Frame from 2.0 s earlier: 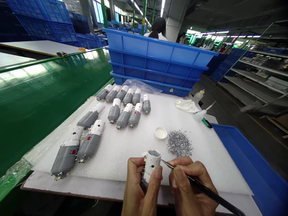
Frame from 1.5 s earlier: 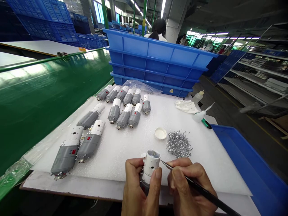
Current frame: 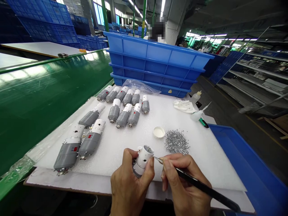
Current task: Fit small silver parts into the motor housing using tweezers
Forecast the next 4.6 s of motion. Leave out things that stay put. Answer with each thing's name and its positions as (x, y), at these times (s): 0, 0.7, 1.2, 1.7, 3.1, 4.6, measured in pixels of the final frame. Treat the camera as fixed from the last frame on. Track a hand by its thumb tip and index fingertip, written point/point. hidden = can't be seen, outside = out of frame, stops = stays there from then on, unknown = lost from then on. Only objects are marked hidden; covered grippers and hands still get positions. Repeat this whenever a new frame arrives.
white and grey motor housing: (142, 163) (151, 188) (150, 180) (149, 173) (150, 178) (146, 176)
black tweezers: (197, 184) (221, 194) (200, 162) (198, 163) (203, 191) (173, 126)
left hand: (148, 157)/(138, 160) (152, 160)/(167, 202) unknown
right hand: (167, 161)/(168, 172) (187, 171)/(192, 175) (179, 152)/(179, 155) (177, 152)/(178, 157) (176, 176)/(181, 181) (161, 129)/(167, 134)

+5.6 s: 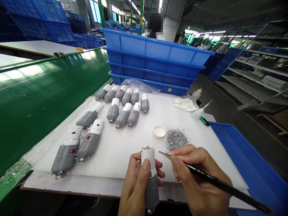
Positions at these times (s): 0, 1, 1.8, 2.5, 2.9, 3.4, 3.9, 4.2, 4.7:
white and grey motor housing: (150, 178) (152, 177) (146, 169) (143, 169) (150, 188) (154, 192) (158, 192) (158, 194) (159, 195)
black tweezers: (212, 181) (205, 183) (196, 188) (187, 196) (221, 196) (223, 192) (205, 188) (207, 184) (206, 182)
left hand: (153, 155)/(153, 160) (155, 158)/(150, 161) (148, 161)/(146, 161) (149, 161)/(143, 165) (151, 157)/(162, 182) (152, 159)/(174, 203) (157, 155)/(175, 200) (156, 159)/(174, 201) (158, 162)/(175, 203)
right hand: (176, 159)/(180, 170) (171, 158)/(174, 170) (168, 164)/(170, 176) (166, 171)/(166, 183) (183, 174)/(191, 180) (184, 171)/(191, 177) (173, 172)/(180, 176) (175, 172)/(180, 179) (176, 173)/(181, 178)

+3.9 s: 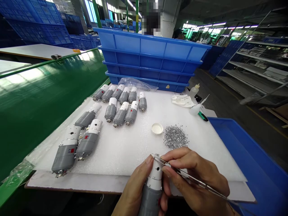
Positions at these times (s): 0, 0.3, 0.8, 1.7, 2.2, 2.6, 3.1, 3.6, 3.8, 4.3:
white and grey motor housing: (153, 187) (153, 189) (155, 190) (146, 179) (144, 177) stops
black tweezers: (195, 181) (198, 177) (197, 175) (195, 153) (194, 152) (189, 150) (192, 147) (186, 151) (183, 158) (193, 150)
left hand: (152, 152)/(169, 194) (152, 156)/(169, 195) (154, 158)/(169, 197) (156, 157)/(157, 164) (149, 155)/(157, 159) (158, 161)/(155, 161) (155, 155)/(152, 158) (155, 155)/(150, 157) (154, 155)/(149, 158) (155, 154)/(152, 154)
right hand: (167, 167)/(171, 170) (168, 167)/(171, 174) (169, 168)/(173, 173) (173, 147)/(176, 149) (173, 146)/(176, 148) (170, 144)/(173, 147) (171, 142)/(174, 146) (170, 142)/(170, 145) (170, 147)/(167, 150) (171, 149)/(177, 152)

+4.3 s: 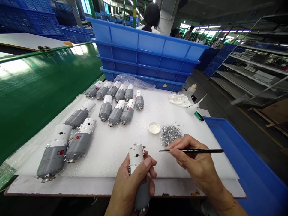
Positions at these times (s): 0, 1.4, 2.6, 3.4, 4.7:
white and grey motor housing: (139, 178) (142, 178) (138, 179) (141, 169) (143, 166)
black tweezers: (192, 151) (184, 127) (177, 125) (191, 169) (187, 171)
left hand: (152, 155)/(149, 155) (146, 152)/(152, 167) (140, 152)/(146, 159) (149, 154)/(147, 161) (153, 156)/(145, 160)
right hand: (169, 150)/(175, 153) (164, 130)/(169, 135) (158, 127)/(167, 129) (173, 157)/(176, 166) (169, 159)/(172, 168)

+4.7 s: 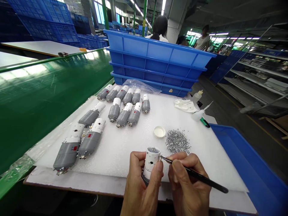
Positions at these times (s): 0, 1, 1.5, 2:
white and grey motor housing: (150, 166) hidden hidden (148, 175)

